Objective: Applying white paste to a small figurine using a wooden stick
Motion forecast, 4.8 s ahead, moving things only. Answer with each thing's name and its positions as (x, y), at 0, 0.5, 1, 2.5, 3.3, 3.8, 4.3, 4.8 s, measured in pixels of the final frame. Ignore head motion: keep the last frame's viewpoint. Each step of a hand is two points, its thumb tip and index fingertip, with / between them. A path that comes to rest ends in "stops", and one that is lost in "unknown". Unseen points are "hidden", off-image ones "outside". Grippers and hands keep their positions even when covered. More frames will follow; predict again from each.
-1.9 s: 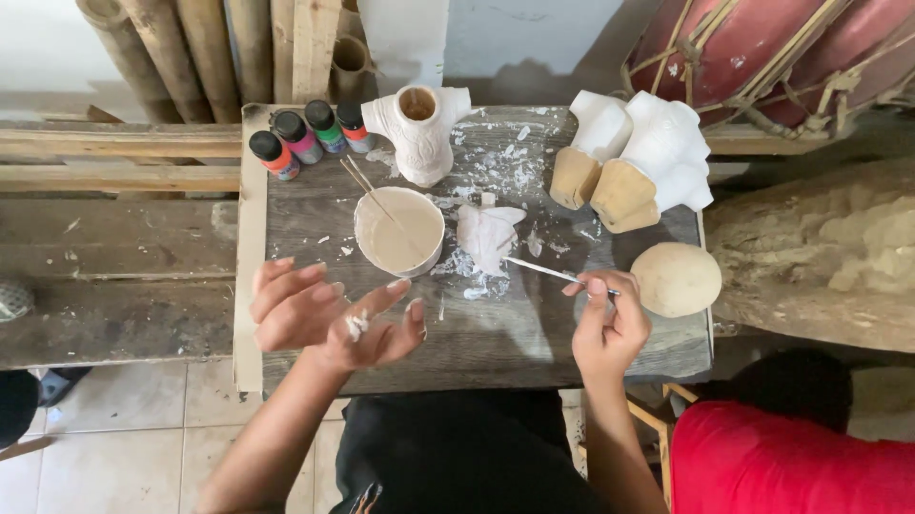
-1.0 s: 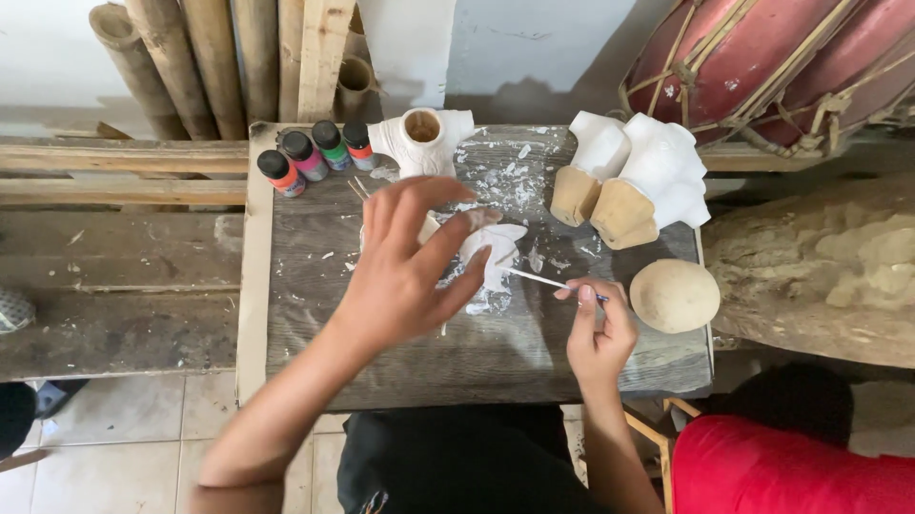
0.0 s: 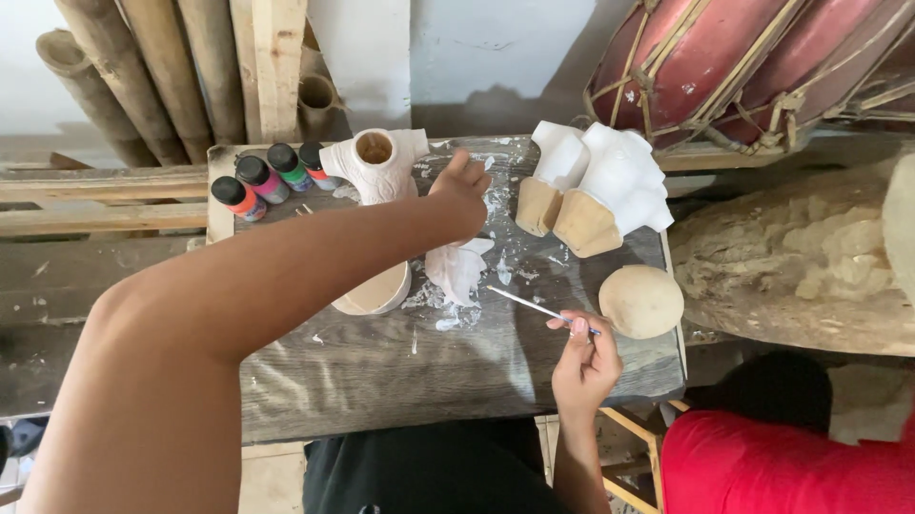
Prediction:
thin white brush with blue end: (540, 310) (542, 312) (547, 322) (538, 328) (535, 318) stops
small white figurine head: (457, 267) (457, 269) (453, 280) (474, 204) (463, 197) stops
left hand: (451, 224)/(464, 215) (469, 209)/(470, 194) (471, 223)/(481, 209) (464, 152)/(475, 156) (459, 147)/(473, 140) (459, 159)/(463, 146) (456, 157)/(459, 142) (444, 149)/(453, 146)
right hand: (585, 323)/(567, 319) (584, 324)/(566, 320) (592, 335)/(574, 332) (584, 345)/(566, 338) (582, 330)/(564, 326) (581, 327)/(564, 324) (583, 330)/(568, 326) (588, 331)/(571, 327)

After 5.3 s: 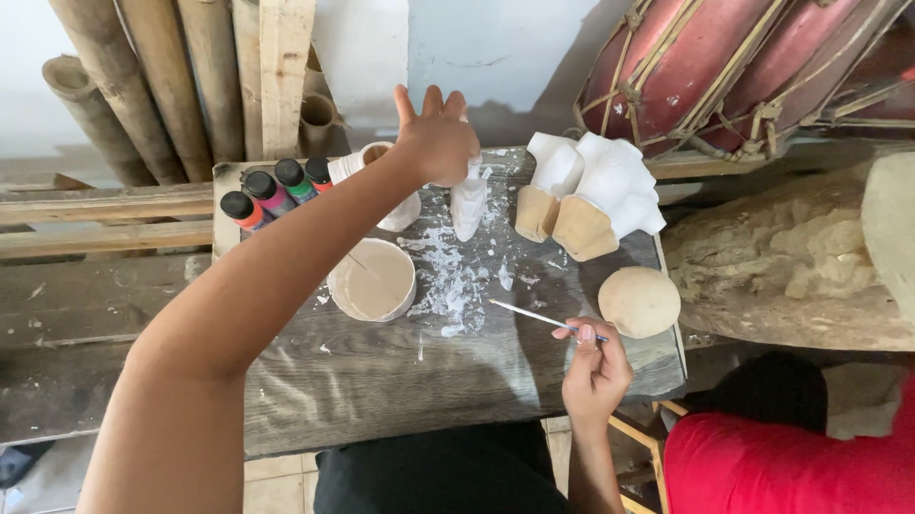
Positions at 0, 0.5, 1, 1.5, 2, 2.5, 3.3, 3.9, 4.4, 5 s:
thin white brush with blue end: (546, 320) (547, 320) (549, 320) (548, 319) (549, 320) (546, 310) (500, 283) (432, 282) (469, 288) (478, 295)
small white figurine head: (467, 206) (474, 207) (472, 206) (471, 206) (438, 199) (437, 189) stops
left hand: (445, 165)/(478, 164) (452, 169)/(494, 172) (448, 165)/(487, 165) (450, 166)/(486, 169) (444, 164)/(468, 160) (474, 144)/(472, 138) (378, 172)/(394, 147) (355, 270)/(346, 238) (334, 322)/(303, 278) (333, 328)/(302, 287)
right hand: (590, 331)/(573, 328) (591, 330)/(574, 327) (591, 329)/(574, 326) (592, 329)/(573, 328) (592, 330)/(575, 329) (592, 321)/(575, 322) (554, 290)/(537, 286) (458, 280)/(441, 278) (514, 292)/(492, 290) (525, 302)/(502, 299)

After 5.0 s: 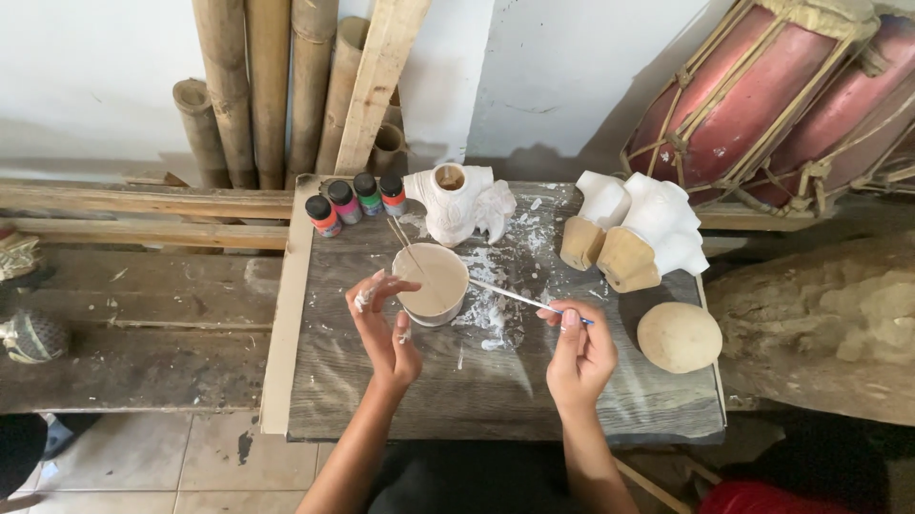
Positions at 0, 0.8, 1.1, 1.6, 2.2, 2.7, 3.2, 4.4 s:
left hand: (398, 315)/(376, 275) (406, 311)/(375, 287) (412, 317)/(386, 300) (414, 320)/(391, 305) stops

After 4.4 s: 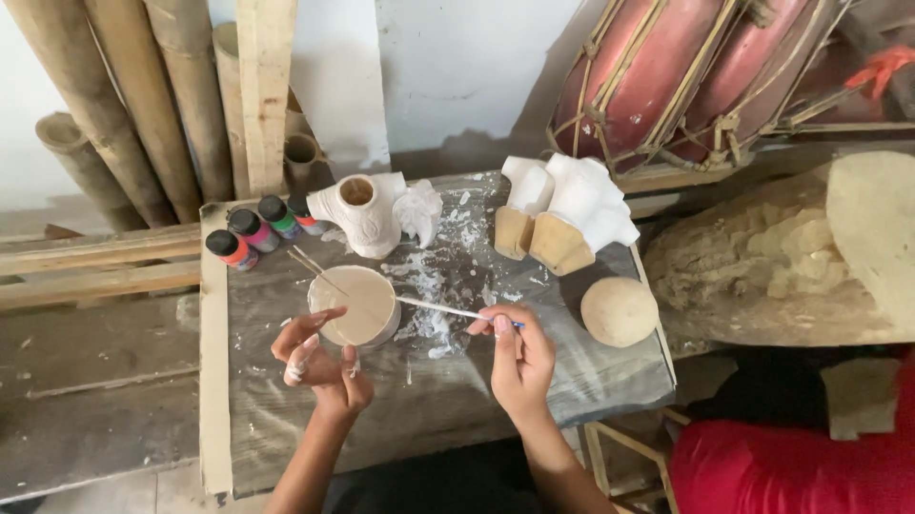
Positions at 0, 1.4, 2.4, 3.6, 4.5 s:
thin white brush with blue end: (457, 311) (414, 296) hidden hidden hidden
left hand: (343, 350)/(310, 348) (348, 338)/(335, 339) stops
right hand: (503, 317)/(480, 317) (442, 298)/(428, 301) (370, 308)/(373, 301) (369, 330)/(352, 313) (373, 322)/(351, 305)

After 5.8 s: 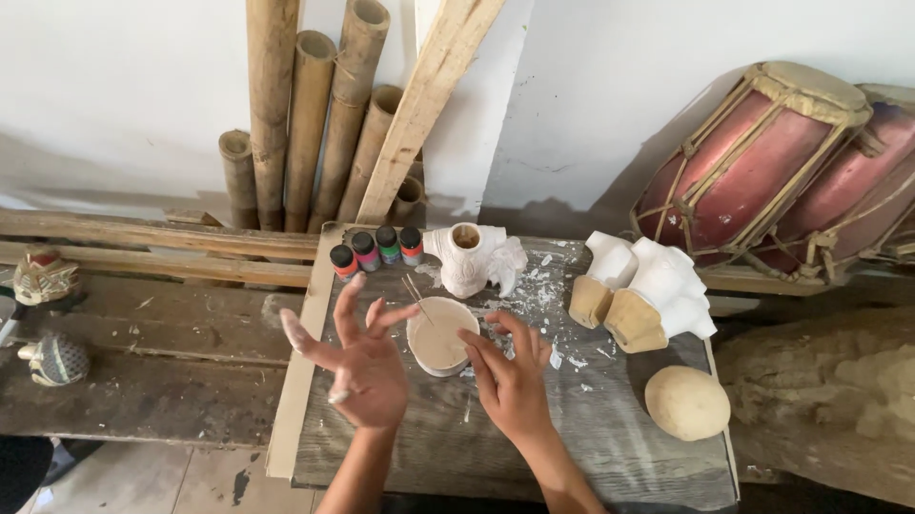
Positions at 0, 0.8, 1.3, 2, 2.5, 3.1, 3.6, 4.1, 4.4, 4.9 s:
left hand: (340, 369)/(283, 314) (407, 357)/(390, 305) (450, 263)/(444, 244) (460, 256)/(451, 245) (456, 255)/(450, 252) (456, 260)/(448, 258) (459, 261)/(450, 259) (474, 257)/(453, 263) stops
right hand: (471, 352)/(458, 333) (513, 339)/(491, 329) (486, 332)/(471, 327) (482, 339)/(468, 334) (478, 341)/(470, 333) (470, 343)/(467, 342) stops

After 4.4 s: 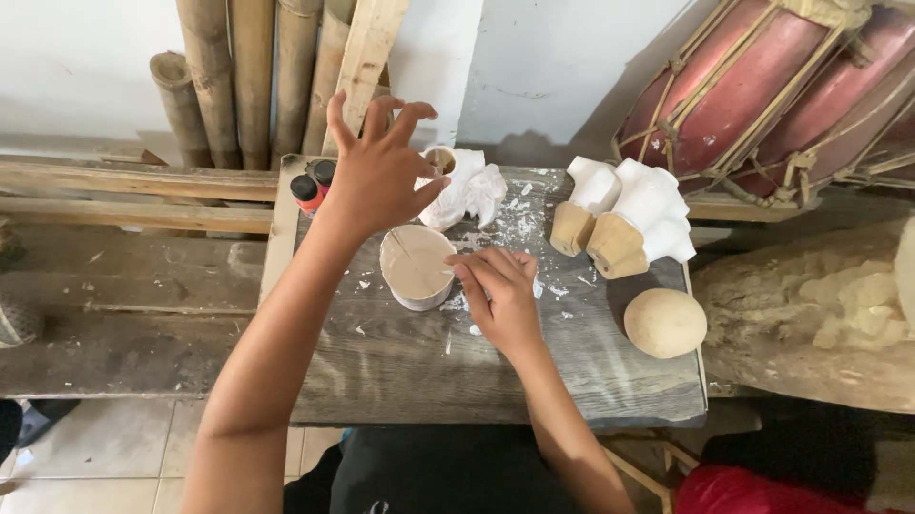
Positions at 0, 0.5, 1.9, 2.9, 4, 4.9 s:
thin white brush with blue end: hidden hidden hidden hidden (466, 278) (590, 281)
white carved torso with neck hole: (448, 187) (448, 187) (444, 185) (447, 189) (475, 197) (505, 243)
left hand: (449, 177)/(429, 183) (449, 177)/(427, 186) (440, 184)/(428, 176) (440, 185)/(435, 173) (465, 185)/(465, 178) (491, 228)/(496, 243)
right hand: (461, 268)/(444, 264) (456, 268)/(441, 264) (456, 264)/(442, 259) (454, 265)/(441, 261) (487, 279)/(464, 268) (672, 303)/(633, 293)

